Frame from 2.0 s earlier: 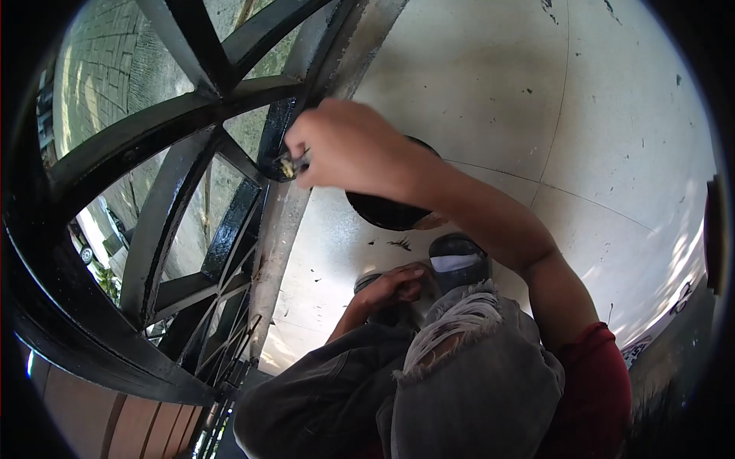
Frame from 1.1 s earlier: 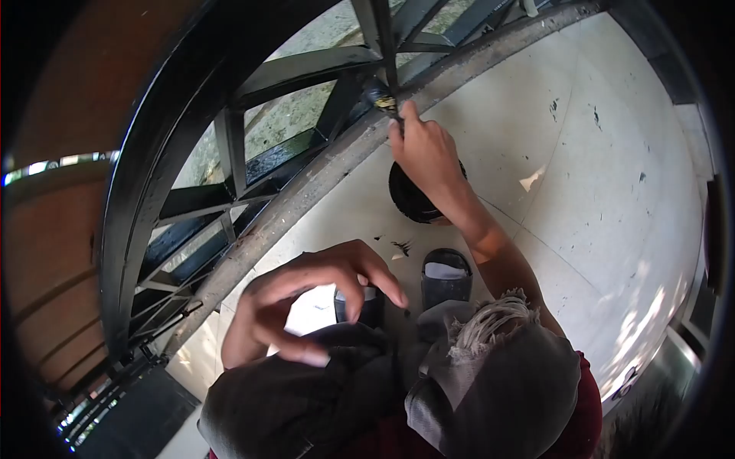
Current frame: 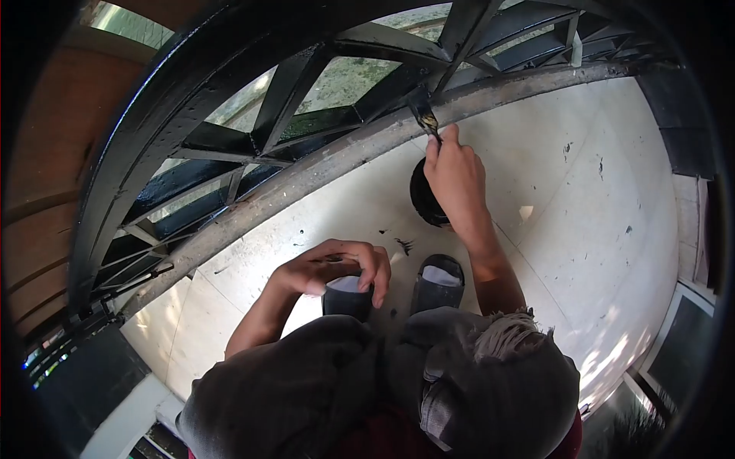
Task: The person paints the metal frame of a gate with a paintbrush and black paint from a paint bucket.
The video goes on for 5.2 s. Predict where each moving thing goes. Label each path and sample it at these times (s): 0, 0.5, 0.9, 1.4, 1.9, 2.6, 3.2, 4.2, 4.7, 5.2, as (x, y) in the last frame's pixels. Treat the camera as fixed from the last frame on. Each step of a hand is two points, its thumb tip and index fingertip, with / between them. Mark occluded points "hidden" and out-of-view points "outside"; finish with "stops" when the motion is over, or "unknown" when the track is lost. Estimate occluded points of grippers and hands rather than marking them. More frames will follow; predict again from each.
paintbrush with orange handle: (428, 122) (429, 120) (425, 108) (427, 109) (426, 111) (433, 125) (431, 117) (429, 105) (390, 135) (429, 113)
left hand: (314, 298)/(358, 292) (371, 253)/(396, 268) (374, 257)/(395, 269) (374, 257)/(394, 268) stops
right hand: (433, 140)/(449, 136) (430, 134)/(444, 131) (429, 124)/(442, 122) (429, 128)/(442, 124) (428, 132)/(443, 131) (437, 135)/(451, 136) (435, 134)/(448, 133) (424, 129)/(436, 124) (407, 147)/(417, 146) (423, 141)/(433, 144)

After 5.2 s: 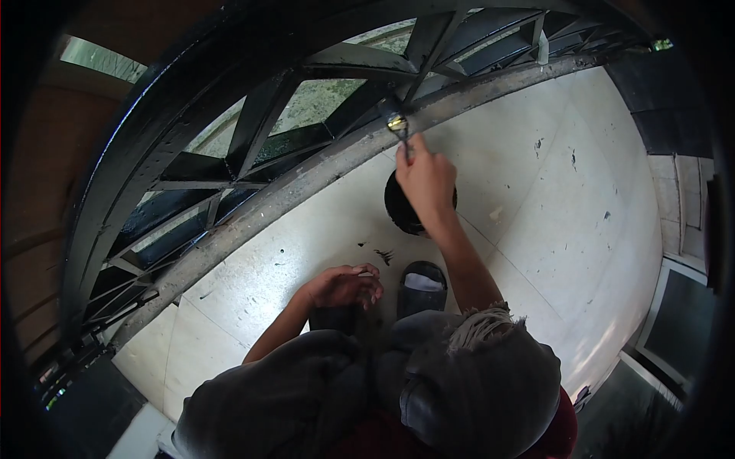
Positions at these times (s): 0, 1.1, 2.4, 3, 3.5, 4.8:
paintbrush with orange handle: (399, 125) (369, 153) (423, 141) (402, 138) (399, 113) (399, 128)
right hand: (394, 153)/(404, 155) (381, 169)/(390, 167) (433, 160)/(443, 160) (410, 158)/(418, 157) (405, 152)/(406, 139) (405, 151)/(417, 148)

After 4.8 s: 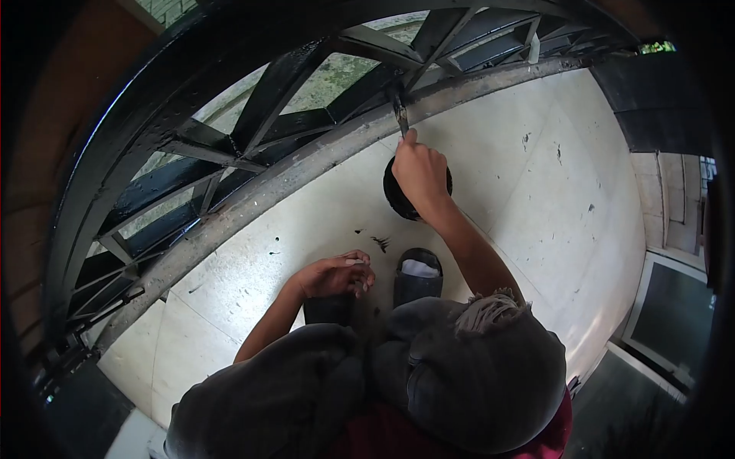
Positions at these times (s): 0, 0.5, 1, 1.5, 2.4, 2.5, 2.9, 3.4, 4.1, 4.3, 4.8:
paintbrush with orange handle: (401, 115) (408, 113) (417, 108) (415, 104) (413, 116) (413, 120) (401, 112) (392, 106) (400, 113) (407, 104) (411, 109)
right hand: (407, 137)/(418, 135) (409, 135)/(419, 130) (413, 138)/(422, 134) (412, 131)/(422, 125) (416, 143)/(416, 144) (410, 143)/(411, 142) (408, 130)/(385, 125) (396, 120)/(375, 111) (405, 127)/(386, 129) (409, 119)/(390, 122) (413, 125)/(399, 133)

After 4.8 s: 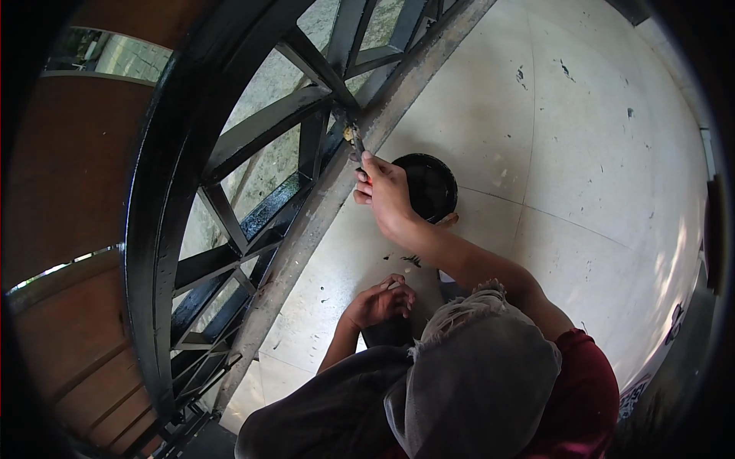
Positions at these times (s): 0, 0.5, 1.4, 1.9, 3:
paintbrush with orange handle: (354, 139) (356, 140) (381, 151) (346, 176) (435, 201)
right hand: (365, 153)/(356, 168) (360, 151)/(356, 167) (380, 163)/(380, 172) (359, 186)/(361, 196) (427, 207)/(426, 192)

